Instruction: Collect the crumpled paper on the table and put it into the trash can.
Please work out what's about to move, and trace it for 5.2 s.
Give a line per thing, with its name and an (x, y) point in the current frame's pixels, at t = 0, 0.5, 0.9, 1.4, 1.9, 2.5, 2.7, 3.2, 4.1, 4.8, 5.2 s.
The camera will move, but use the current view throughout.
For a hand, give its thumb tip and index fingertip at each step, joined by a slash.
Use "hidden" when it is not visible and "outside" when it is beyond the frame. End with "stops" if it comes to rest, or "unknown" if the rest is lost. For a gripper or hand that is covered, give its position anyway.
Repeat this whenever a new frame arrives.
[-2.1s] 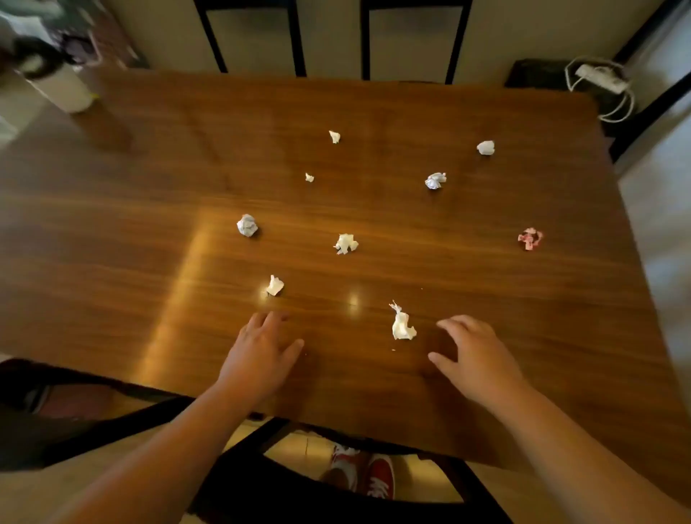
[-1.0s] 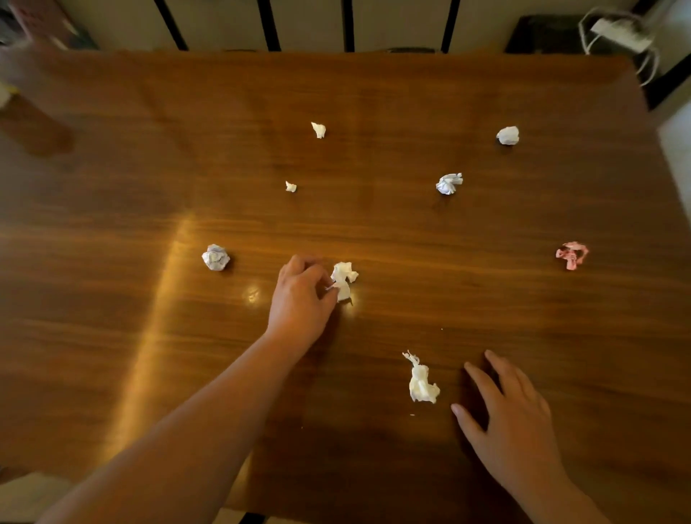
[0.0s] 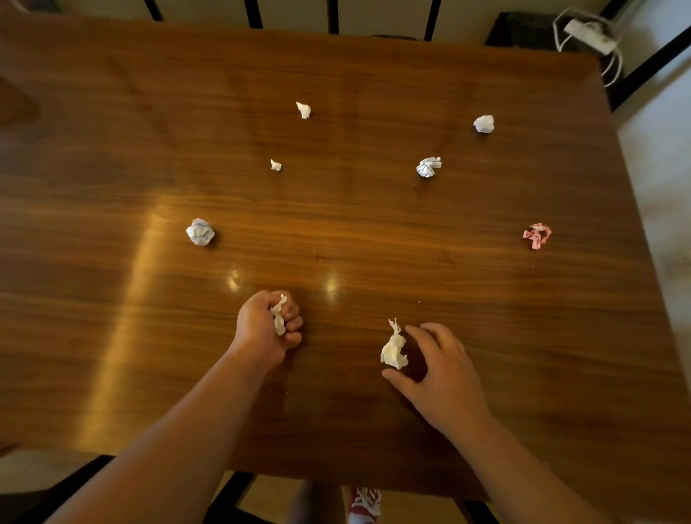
small crumpled white tissue: (279, 323) (230, 340) (194, 310) (201, 302) (190, 369) outside outside outside hidden hidden outside
crumpled cream tissue: (279, 308) (237, 333) (207, 310) (216, 305) (206, 360) outside outside outside outside outside outside
long twisted white tissue: (394, 348) (362, 318) (279, 188) (298, 232) (322, 286) outside outside outside outside outside outside
left hand: (285, 303)/(284, 309) (240, 302)/(247, 321) (207, 280)/(215, 296) (217, 276)/(224, 291) (207, 325)/(212, 344) outside outside outside outside outside outside
right hand: (385, 370)/(404, 324) (351, 321)/(352, 311) (268, 192)/(277, 164) (267, 171)/(275, 170) (302, 276)/(304, 277) outside outside outside outside outside outside

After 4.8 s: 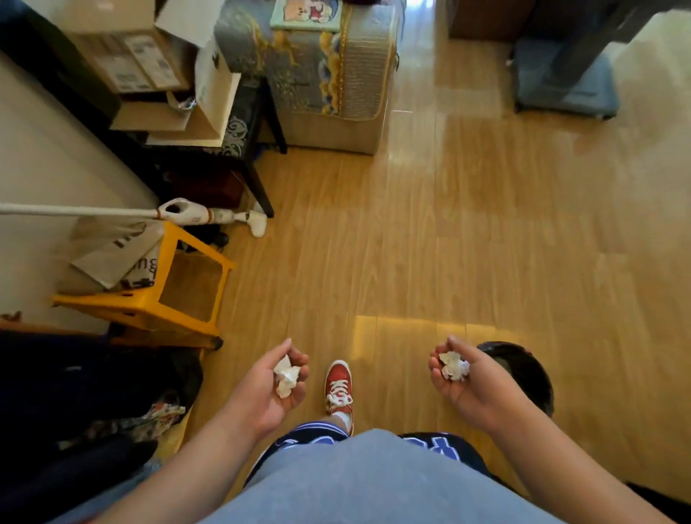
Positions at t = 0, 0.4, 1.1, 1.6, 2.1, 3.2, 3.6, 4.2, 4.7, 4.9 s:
small crumpled white tissue: (285, 387) (390, 225) (491, 104) (630, 63) outside outside outside outside hidden hidden
crumpled cream tissue: (286, 372) (395, 215) (495, 98) (639, 61) outside outside outside outside outside outside
long twisted white tissue: (453, 366) (533, 326) (626, 156) outside outside outside outside hidden hidden hidden
left hand: (295, 341)/(298, 356) (405, 199)/(409, 206) (504, 91)/(508, 93) (654, 63)/(654, 60) outside outside outside outside outside outside
right hand: (444, 336)/(439, 348) (527, 303)/(519, 306) (625, 145)/(623, 141) outside outside outside outside outside outside outside

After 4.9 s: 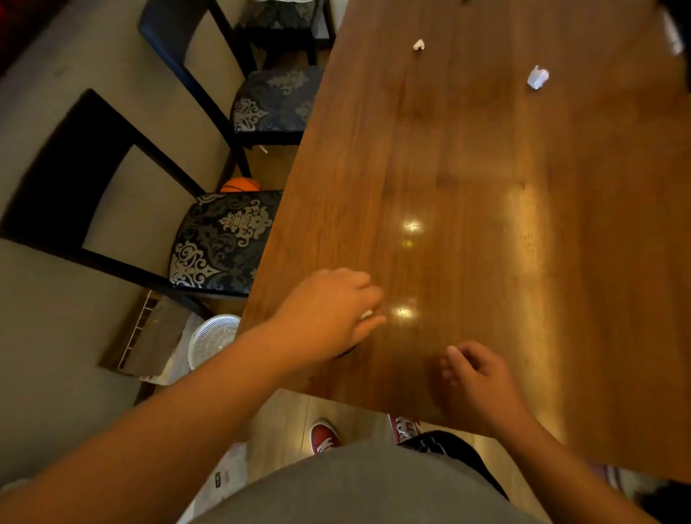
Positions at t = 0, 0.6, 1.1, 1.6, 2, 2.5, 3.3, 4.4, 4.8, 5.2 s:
left hand: (387, 317)/(376, 304) (279, 429)/(273, 438) (274, 478)/(260, 487) outside outside outside outside outside outside outside
right hand: (449, 350)/(441, 358) (430, 450)/(428, 463) outside outside outside outside outside outside outside outside

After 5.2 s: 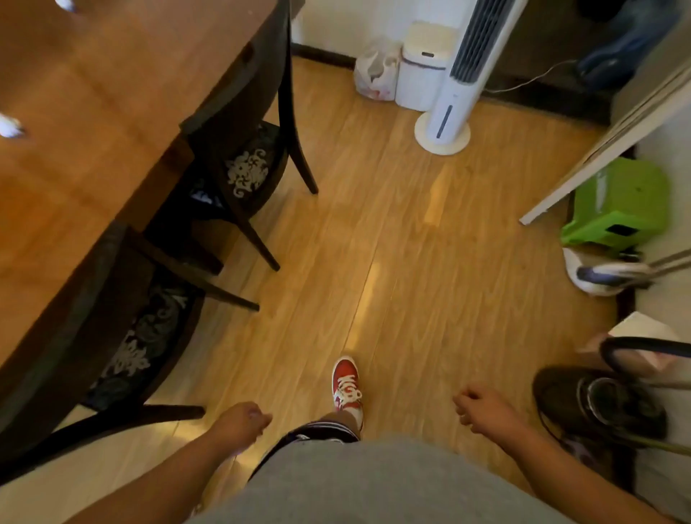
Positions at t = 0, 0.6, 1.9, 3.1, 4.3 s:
left hand: (270, 418)/(261, 432) (336, 221)/(333, 231) (156, 21)/(159, 26) (101, 38)/(82, 55) (100, 36)/(80, 54)
right hand: (454, 397)/(457, 409) (488, 274)/(493, 283) outside outside outside

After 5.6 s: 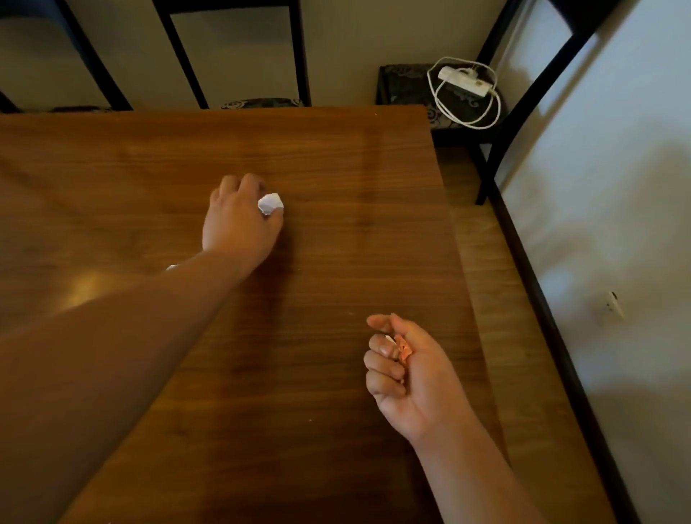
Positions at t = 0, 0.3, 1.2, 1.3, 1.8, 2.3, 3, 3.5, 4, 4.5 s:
small pointed white paper scrap: (391, 340) (412, 362) hidden hidden hidden hidden hidden hidden hidden hidden
crumpled pink paper: (404, 349) (417, 362) outside hidden hidden hidden hidden hidden hidden hidden
white crumpled paper ball: (270, 203) (226, 290) outside hidden hidden hidden hidden hidden hidden hidden
left hand: (279, 209)/(263, 185) (287, 215)/(279, 206) unknown
right hand: (386, 317)/(366, 323) (405, 333)/(392, 342) outside unknown

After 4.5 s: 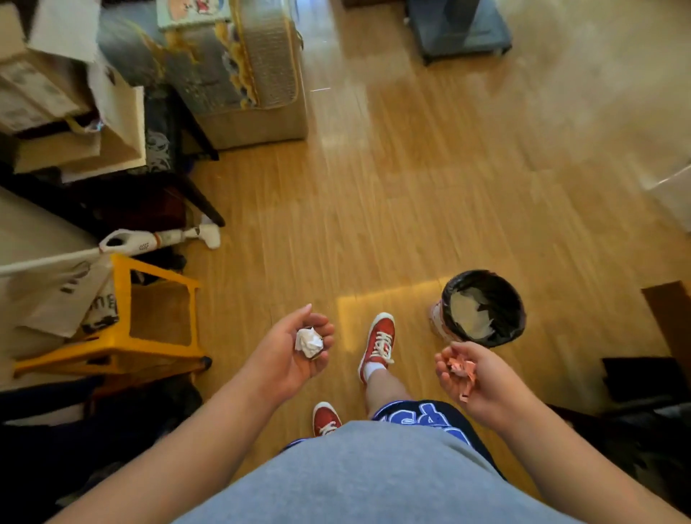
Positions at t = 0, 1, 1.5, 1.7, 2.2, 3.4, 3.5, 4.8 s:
crumpled pink paper: (462, 375) (486, 103) (594, 136) (636, 139) outside outside outside hidden
white crumpled paper ball: (309, 342) (378, 82) (544, 33) (604, 28) (654, 14) outside outside outside
left hand: (315, 308)/(326, 322) (387, 68)/(391, 75) (561, 27)/(562, 28) (620, 26)/(626, 21) (667, 13)/(671, 12) outside outside outside
right hand: (445, 344)/(442, 353) (480, 92)/(480, 87) (595, 131)/(593, 120) (636, 136)/(637, 124) outside outside outside outside

